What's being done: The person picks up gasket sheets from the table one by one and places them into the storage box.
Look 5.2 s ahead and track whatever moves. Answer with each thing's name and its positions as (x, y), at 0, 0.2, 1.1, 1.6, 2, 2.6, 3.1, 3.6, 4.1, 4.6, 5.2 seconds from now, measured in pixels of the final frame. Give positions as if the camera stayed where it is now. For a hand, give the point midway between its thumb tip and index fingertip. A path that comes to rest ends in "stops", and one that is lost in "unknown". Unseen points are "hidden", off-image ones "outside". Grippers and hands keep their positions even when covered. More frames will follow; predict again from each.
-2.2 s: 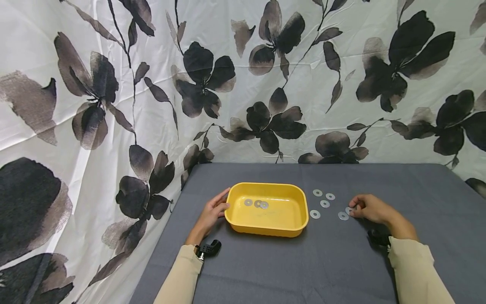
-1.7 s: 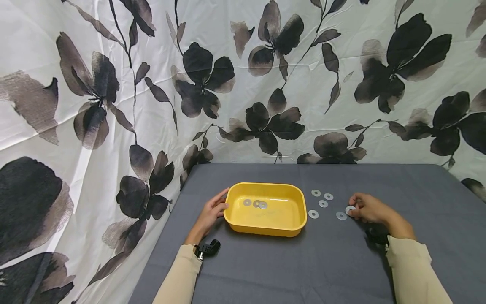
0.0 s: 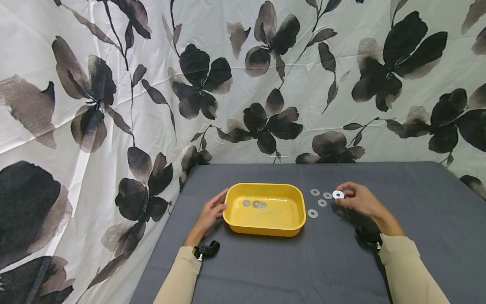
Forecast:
gray ring gasket: (338, 194) (337, 194) (325, 193) (315, 190) (304, 186) (290, 184) (283, 183) (276, 187) (275, 191) stops
right hand: (343, 197) (341, 197) (330, 194) (319, 193) (309, 189) (295, 188) (288, 187) (281, 189) (280, 193) stops

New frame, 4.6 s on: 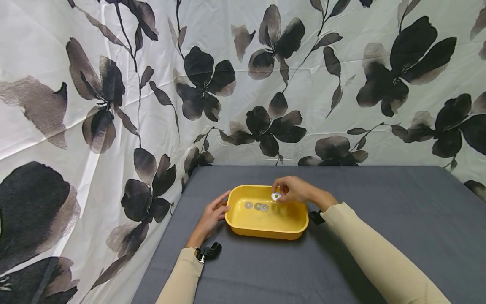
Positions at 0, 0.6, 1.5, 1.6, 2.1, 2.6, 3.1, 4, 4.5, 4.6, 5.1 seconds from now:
gray ring gasket: (276, 196) (275, 198) (273, 209) stops
gray ring gasket: (314, 219) (314, 219) (314, 219) (314, 219) (314, 219) (314, 219) (314, 219) (319, 208) (319, 203) (318, 202) (308, 195)
right hand: (281, 199) (280, 199) (281, 197) (285, 194) (319, 196) (321, 218) (321, 221) (320, 216) (323, 206) (323, 205) (314, 196)

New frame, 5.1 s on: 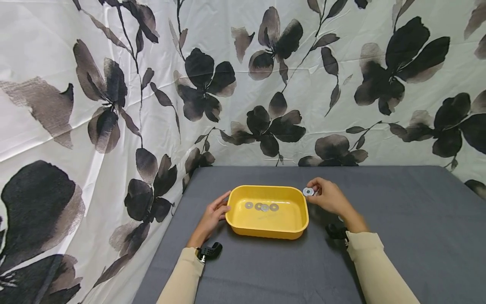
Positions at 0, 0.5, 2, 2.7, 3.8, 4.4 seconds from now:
gray ring gasket: (308, 192) (300, 188) (282, 190) (270, 187) (252, 197) (247, 204)
right hand: (314, 193) (305, 190) (287, 193) (275, 189) (258, 199) (253, 206)

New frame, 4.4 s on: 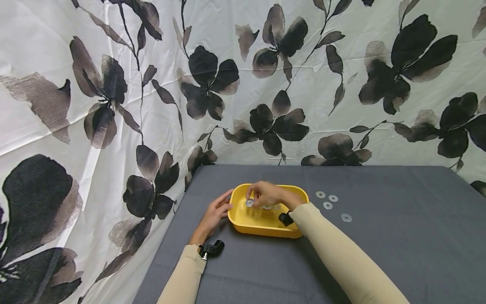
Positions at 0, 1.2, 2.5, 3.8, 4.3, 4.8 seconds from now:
gray ring gasket: (320, 194) (320, 194) (320, 194) (320, 194) (320, 192) (317, 185)
right hand: (256, 205) (255, 201) (327, 193) (327, 195) (324, 192) (321, 187)

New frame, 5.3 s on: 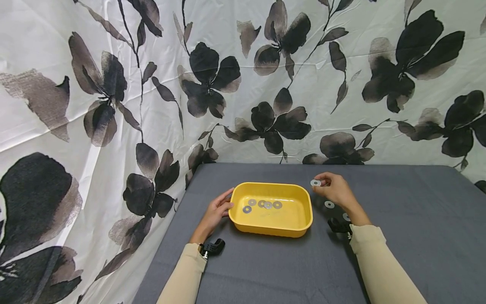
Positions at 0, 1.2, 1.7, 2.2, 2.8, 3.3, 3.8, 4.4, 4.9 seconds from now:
gray ring gasket: (316, 182) (304, 183) (296, 185) (286, 187) (277, 192) (268, 199) (260, 204) (257, 206) (258, 209)
right hand: (320, 184) (308, 185) (300, 187) (290, 190) (281, 195) (271, 202) (264, 206) (261, 209) (262, 210)

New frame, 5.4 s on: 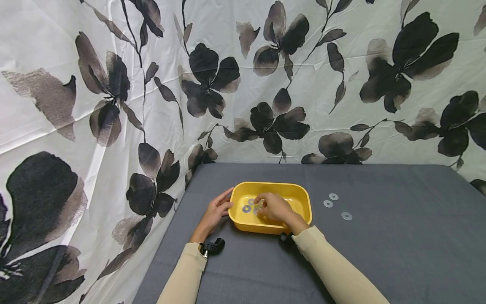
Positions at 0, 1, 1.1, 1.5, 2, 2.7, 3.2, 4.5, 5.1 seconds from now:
gray ring gasket: (328, 203) (328, 203) (328, 203) (328, 203) (328, 203) (329, 201) (327, 198) (319, 188) (313, 187)
right hand: (261, 210) (304, 194) (313, 193) (332, 200) (336, 205) (335, 204) (331, 201) (324, 190) (318, 190)

